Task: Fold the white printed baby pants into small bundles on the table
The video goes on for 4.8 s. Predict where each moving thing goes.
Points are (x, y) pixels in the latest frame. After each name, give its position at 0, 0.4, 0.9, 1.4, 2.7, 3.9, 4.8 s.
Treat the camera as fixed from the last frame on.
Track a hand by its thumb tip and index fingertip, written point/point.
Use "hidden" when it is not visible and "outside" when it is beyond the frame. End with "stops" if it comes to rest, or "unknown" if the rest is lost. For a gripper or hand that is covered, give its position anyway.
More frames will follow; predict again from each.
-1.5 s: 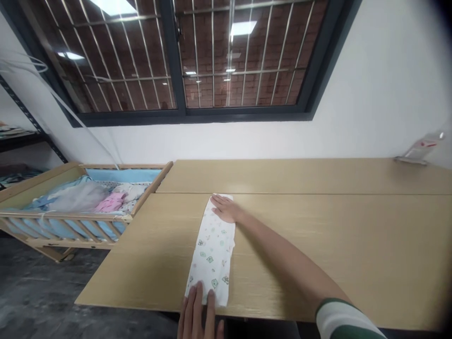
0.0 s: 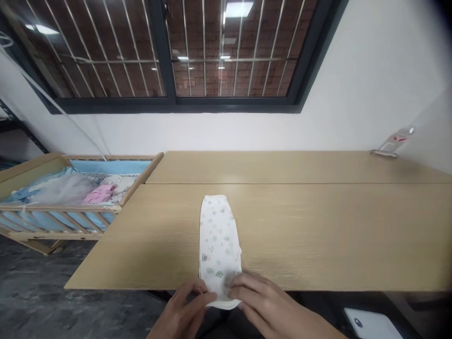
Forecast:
white printed baby pants: (220, 247) (221, 229) (222, 221) (218, 218) (218, 208) (216, 203) (217, 204)
left hand: (200, 299)/(215, 294) (209, 212)/(211, 211) (215, 210)/(213, 202) (230, 258)/(222, 240) (209, 205)/(207, 209) (222, 211)/(216, 193) (217, 214)/(210, 196)
right hand: (244, 300)/(226, 298) (232, 215)/(230, 207) (225, 198)/(224, 194) (207, 236)/(197, 225) (231, 227)/(222, 212) (218, 208)/(215, 193) (221, 213)/(222, 193)

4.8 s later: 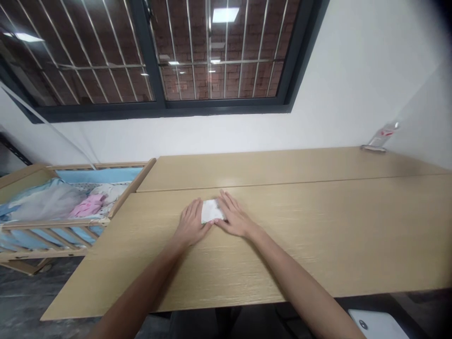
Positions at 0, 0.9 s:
left hand: (211, 222)/(203, 203) (203, 206)/(206, 210)
right hand: (215, 220)/(216, 198) (219, 206)/(220, 193)

